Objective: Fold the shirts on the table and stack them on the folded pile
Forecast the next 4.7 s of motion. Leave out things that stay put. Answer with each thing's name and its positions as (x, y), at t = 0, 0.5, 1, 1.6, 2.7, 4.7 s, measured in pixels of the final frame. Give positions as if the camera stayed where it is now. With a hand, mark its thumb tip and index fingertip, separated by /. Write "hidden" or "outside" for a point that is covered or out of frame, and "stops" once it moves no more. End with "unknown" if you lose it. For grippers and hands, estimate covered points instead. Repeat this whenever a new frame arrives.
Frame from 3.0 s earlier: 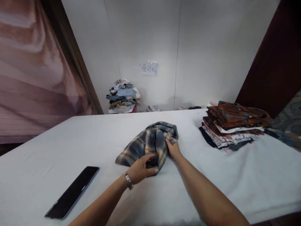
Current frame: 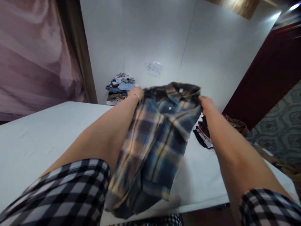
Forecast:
blue and tan plaid shirt: (155, 144) (146, 165) (142, 127) (146, 130) (155, 141) (153, 149)
left hand: (145, 92)/(142, 94) (137, 143)/(131, 145) unknown

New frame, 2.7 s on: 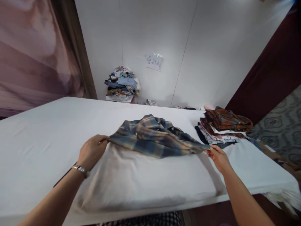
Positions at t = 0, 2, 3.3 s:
blue and tan plaid shirt: (154, 138) (152, 146) (151, 145)
left hand: (106, 140)/(109, 139) (135, 165)/(133, 168) (129, 120)/(128, 117)
right hand: (209, 148)/(209, 147) (203, 156)/(200, 150) (192, 137)/(195, 134)

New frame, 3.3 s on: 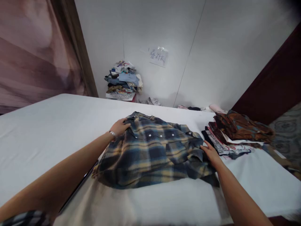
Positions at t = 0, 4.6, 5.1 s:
blue and tan plaid shirt: (153, 153) (152, 143) (151, 153)
left hand: (130, 123)/(128, 120) (105, 157)/(107, 156) (123, 156)/(119, 157)
right hand: (200, 145)/(202, 140) (227, 146)/(223, 147) (209, 148)/(209, 148)

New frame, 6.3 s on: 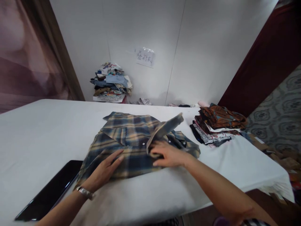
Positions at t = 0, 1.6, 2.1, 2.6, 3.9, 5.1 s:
left hand: (122, 156)/(125, 151) (108, 160)/(106, 153) (107, 149)/(106, 141) unknown
right hand: (156, 161)/(152, 154) (192, 160)/(187, 154) (193, 152)/(188, 150) (196, 146)/(192, 144) (200, 152)/(195, 152) (194, 147)/(196, 147)

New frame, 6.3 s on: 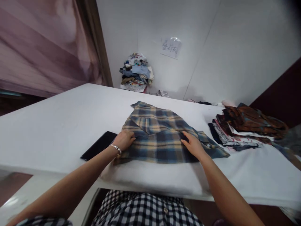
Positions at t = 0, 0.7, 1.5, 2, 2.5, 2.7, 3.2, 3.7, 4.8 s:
left hand: (134, 138)/(133, 140) (139, 124)/(140, 125) (127, 132)/(130, 135) (149, 135)/(147, 128) (149, 136)/(147, 129) (148, 136)/(147, 129) (149, 136)/(147, 129) (147, 117)/(146, 118) (148, 121)/(146, 117)
right hand: (183, 140)/(181, 133) (174, 141)/(172, 137) (175, 141)/(173, 137) (176, 137)/(174, 135) unknown

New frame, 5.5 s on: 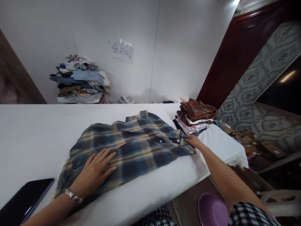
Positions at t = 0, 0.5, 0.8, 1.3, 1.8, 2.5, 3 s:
blue and tan plaid shirt: (131, 151) (129, 152) (131, 149) (127, 156) (132, 159) (128, 160) (126, 164)
left hand: (114, 167)/(116, 155) (106, 194)/(114, 176) (91, 186)/(108, 178) (93, 194)/(105, 175) (118, 160)/(118, 149) (119, 160)/(119, 149) (106, 141)/(110, 135)
right hand: (185, 137)/(186, 138) (187, 136)/(186, 133) (167, 159)/(161, 156) (163, 153)/(160, 153) (141, 115)/(140, 116) (145, 125)/(145, 121) (148, 139)/(150, 130)

